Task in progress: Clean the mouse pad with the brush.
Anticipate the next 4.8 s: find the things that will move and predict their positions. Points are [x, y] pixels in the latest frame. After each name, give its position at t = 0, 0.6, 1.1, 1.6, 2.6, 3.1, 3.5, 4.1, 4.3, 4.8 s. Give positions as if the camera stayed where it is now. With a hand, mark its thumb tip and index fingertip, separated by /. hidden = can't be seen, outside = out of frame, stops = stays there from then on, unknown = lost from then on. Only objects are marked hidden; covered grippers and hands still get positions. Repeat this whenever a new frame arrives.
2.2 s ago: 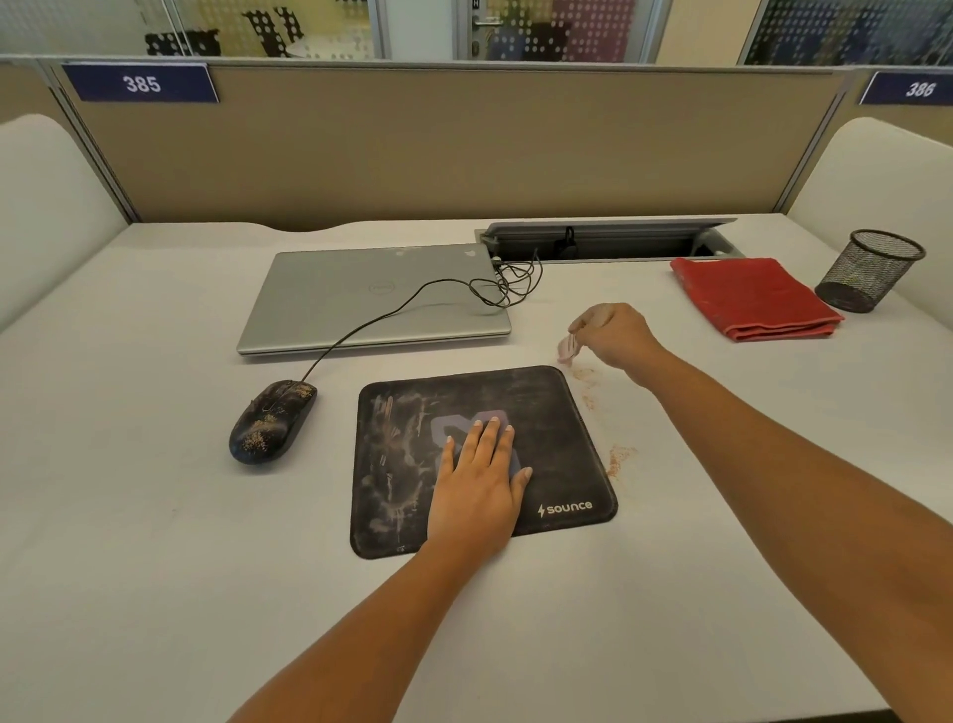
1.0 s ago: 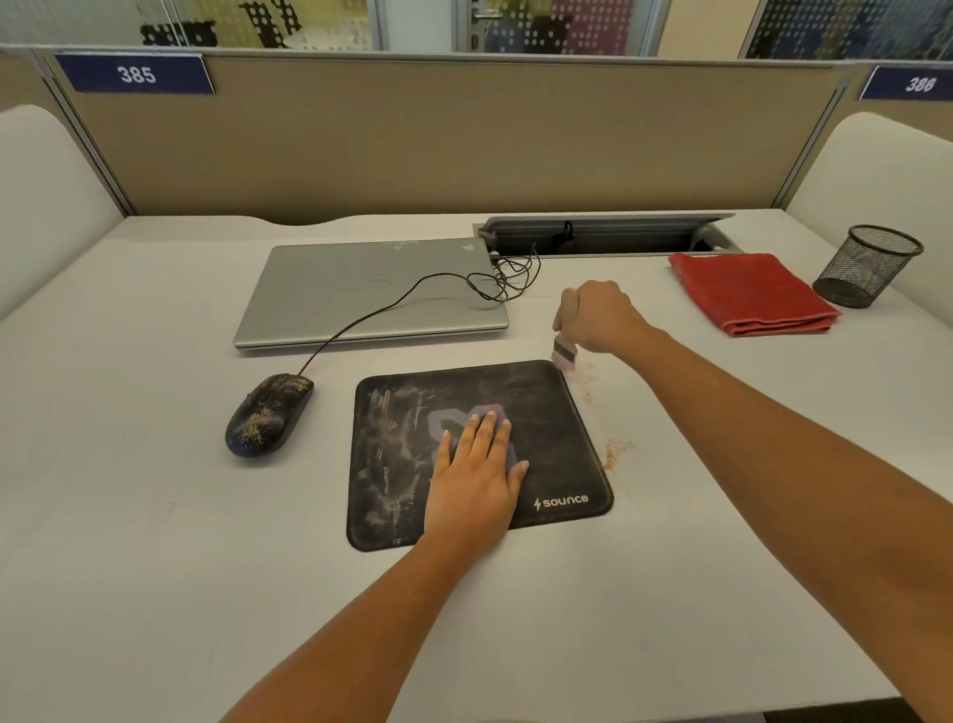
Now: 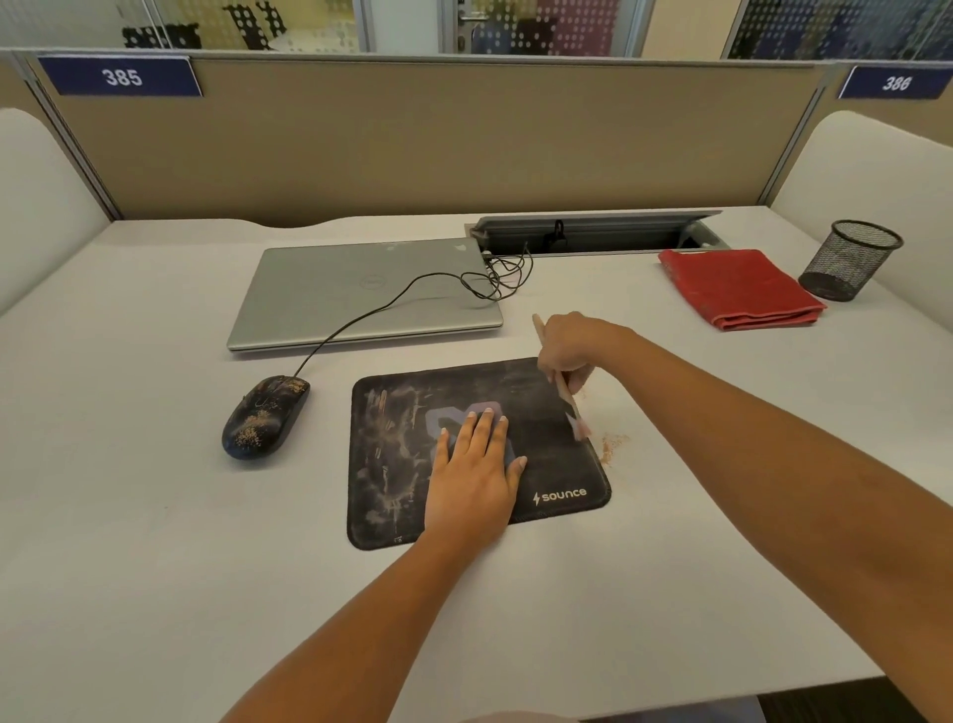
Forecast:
wooden-handled brush with pink bristles: [561, 382] [573, 387] [597, 402] [616, 426] [611, 406] [620, 404] [617, 396] [529, 460] [583, 409] [566, 416]
left hand: [521, 449]/[501, 404] [521, 451]/[501, 407] [520, 451]/[501, 407] [517, 450]/[501, 409] [507, 447]/[499, 408] [500, 447]/[479, 404] [394, 555]/[350, 432] stops
right hand: [546, 369]/[551, 371] [560, 374]/[568, 383] [589, 391]/[591, 409] [604, 403]/[623, 422] [602, 374]/[608, 406] [619, 366]/[605, 395] [615, 351]/[612, 391] [520, 419]/[521, 472] [588, 363]/[577, 407] [573, 374]/[556, 417]

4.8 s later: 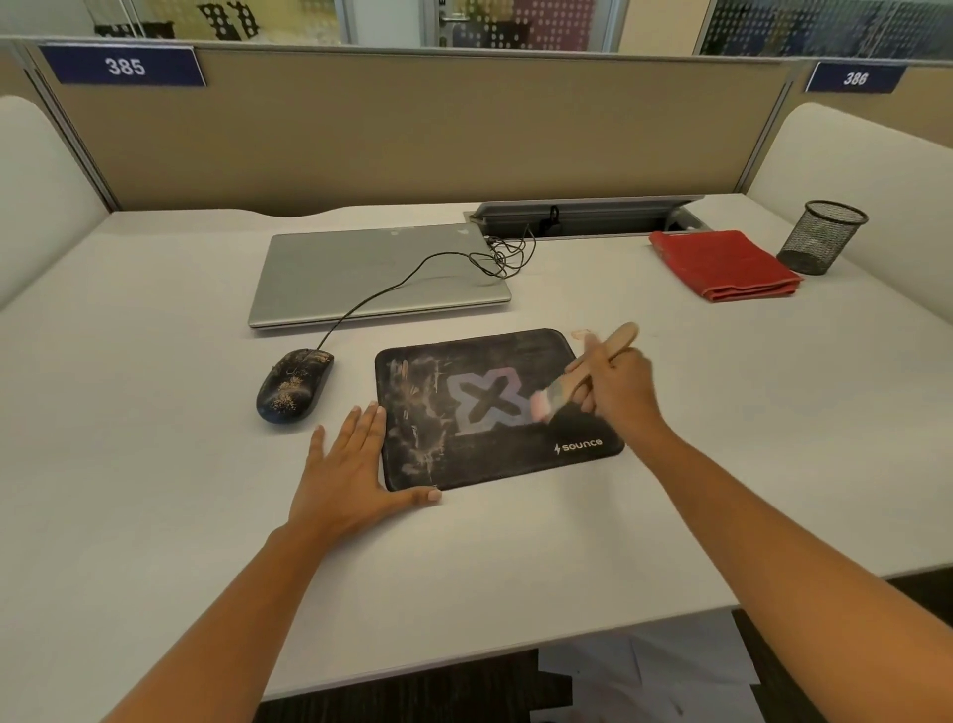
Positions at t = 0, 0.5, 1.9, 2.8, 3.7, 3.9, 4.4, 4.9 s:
wooden-handled brush with pink bristles: [584, 371] [532, 393] [555, 347] [537, 319] [486, 360] [484, 320] [474, 310] [475, 371]
right hand: [589, 332]/[574, 373] [526, 352]/[524, 392] [545, 320]/[545, 355] [531, 290]/[527, 322] [473, 337]/[472, 372] [475, 295]/[472, 326] [459, 291]/[458, 318] [455, 349]/[465, 376]

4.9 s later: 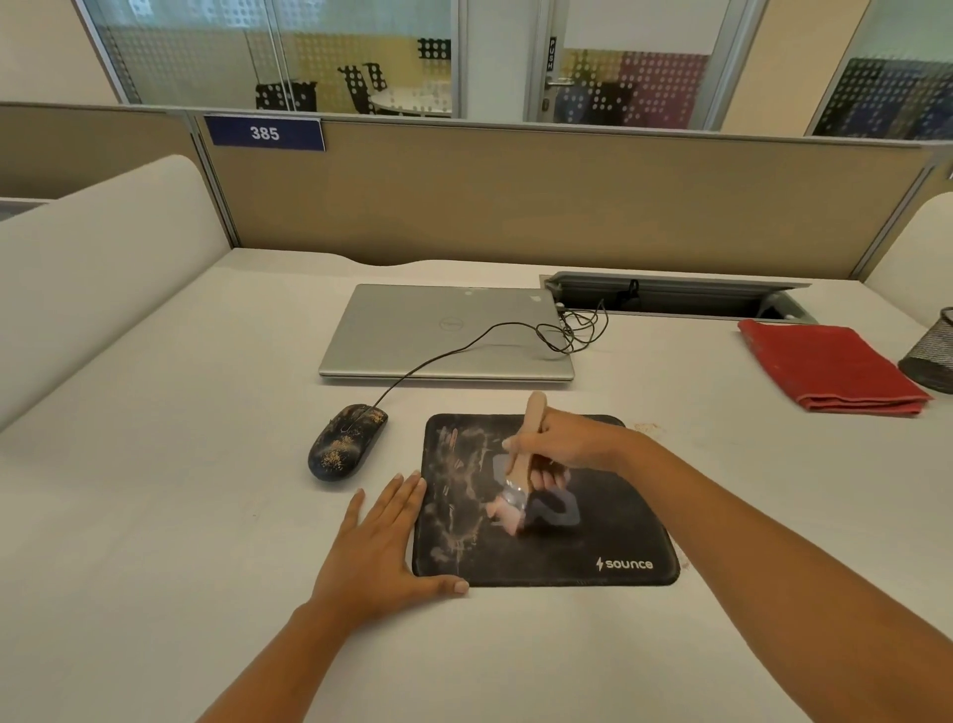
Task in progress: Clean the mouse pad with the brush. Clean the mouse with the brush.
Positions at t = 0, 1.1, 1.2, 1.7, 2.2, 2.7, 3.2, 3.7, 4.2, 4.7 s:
wooden-handled brush with pink bristles: [521, 462] [553, 458] [541, 476] [628, 488] [592, 508] [543, 460] [490, 428] [449, 397] [419, 389] [429, 380]
left hand: [465, 583]/[423, 464] [463, 585]/[424, 468] [463, 585]/[424, 467] [461, 587]/[424, 467] [461, 585]/[424, 467] [462, 584]/[421, 466] [429, 543]/[402, 442] [322, 482]/[348, 379] [323, 488]/[367, 387] [331, 480]/[356, 380]
right hand: [503, 435]/[510, 466] [541, 426]/[533, 459] [531, 445]/[524, 471] [617, 455]/[615, 510] [581, 466]/[582, 526] [534, 437]/[530, 462] [482, 419]/[476, 415] [450, 379]/[438, 391] [430, 373]/[412, 380] [441, 366]/[423, 375]

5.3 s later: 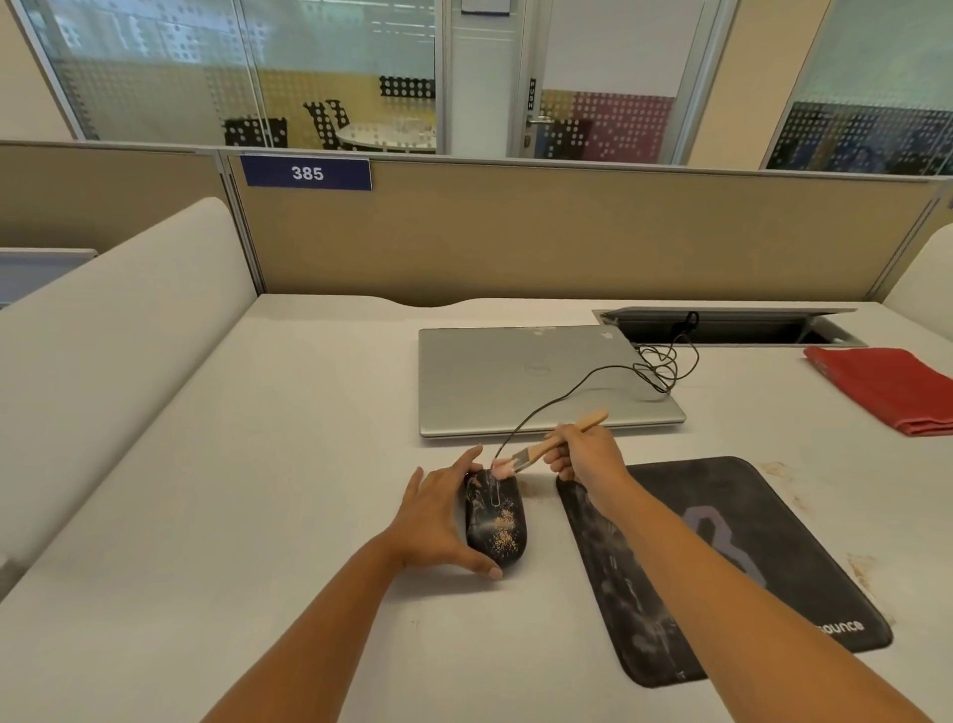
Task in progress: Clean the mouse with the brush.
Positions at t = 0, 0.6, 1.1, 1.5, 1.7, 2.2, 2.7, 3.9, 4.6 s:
wooden-handled brush with pink bristles: [549, 444] [554, 448] [569, 480] [564, 502] [549, 504] [576, 483] [543, 440] [553, 433] [564, 446]
right hand: [559, 426]/[542, 442] [564, 424]/[546, 442] [575, 451]/[560, 471] [565, 471]/[554, 491] [551, 474]/[539, 495] [574, 449]/[563, 472] [553, 413]/[538, 434] [563, 413]/[548, 431] [570, 425]/[559, 441]

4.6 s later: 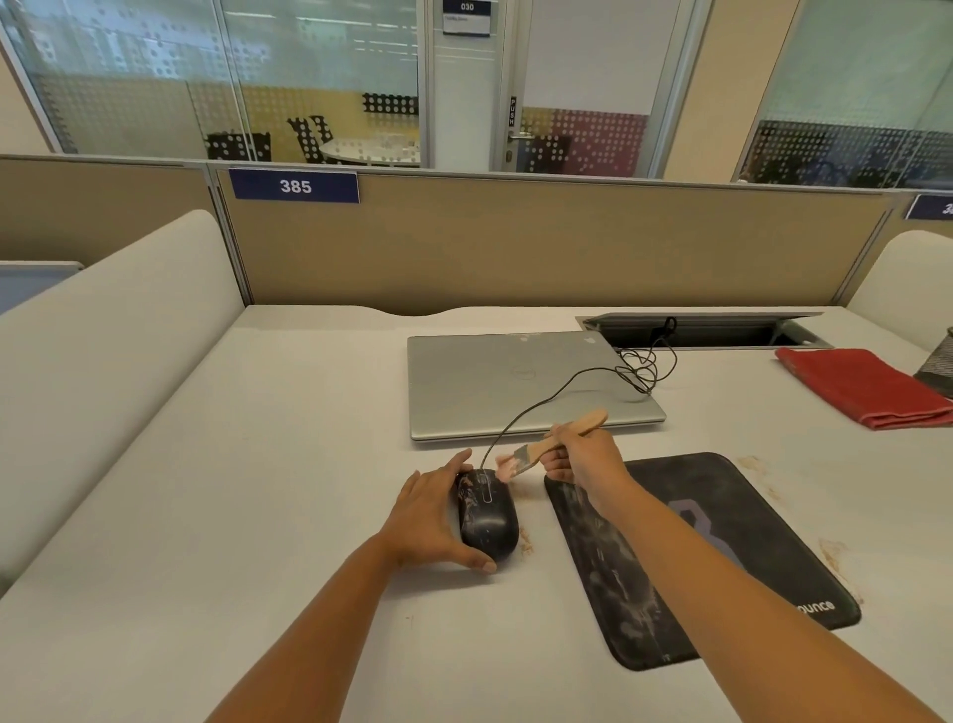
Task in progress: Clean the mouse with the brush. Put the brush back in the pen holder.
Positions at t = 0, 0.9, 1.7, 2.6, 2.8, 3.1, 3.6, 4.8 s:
wooden-handled brush with pink bristles: [551, 444] [553, 501] [590, 455] [647, 442] [706, 442] [794, 416] outside outside
left hand: [498, 561]/[473, 450] [500, 563]/[472, 450] [506, 556]/[470, 442] [673, 462]/[672, 455] [728, 458]/[722, 446] [805, 420]/[801, 420] [857, 410]/[823, 386] [861, 402]/[824, 381]
right hand: [556, 424]/[547, 440] [555, 468]/[546, 494] [597, 434]/[577, 451] [669, 455]/[659, 409] [757, 411]/[757, 388] [848, 384]/[851, 371] outside [920, 369]/[917, 367]

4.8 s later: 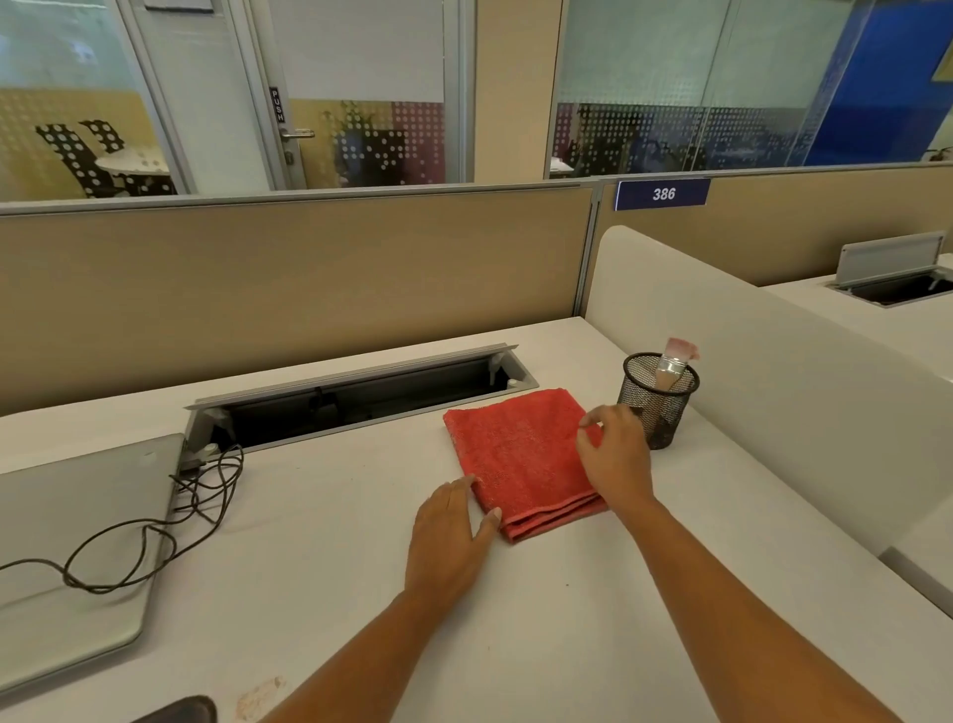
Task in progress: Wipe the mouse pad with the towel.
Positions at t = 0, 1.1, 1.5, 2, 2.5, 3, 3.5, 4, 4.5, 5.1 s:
red towel: [532, 459] [490, 532] [318, 667] outside outside outside outside outside outside outside
left hand: [497, 501]/[472, 465] [476, 530]/[456, 465] outside/[236, 634] outside outside outside outside outside outside outside
right hand: [582, 428]/[582, 423] [469, 473]/[486, 465] [280, 619]/[334, 567] outside outside outside outside outside outside outside

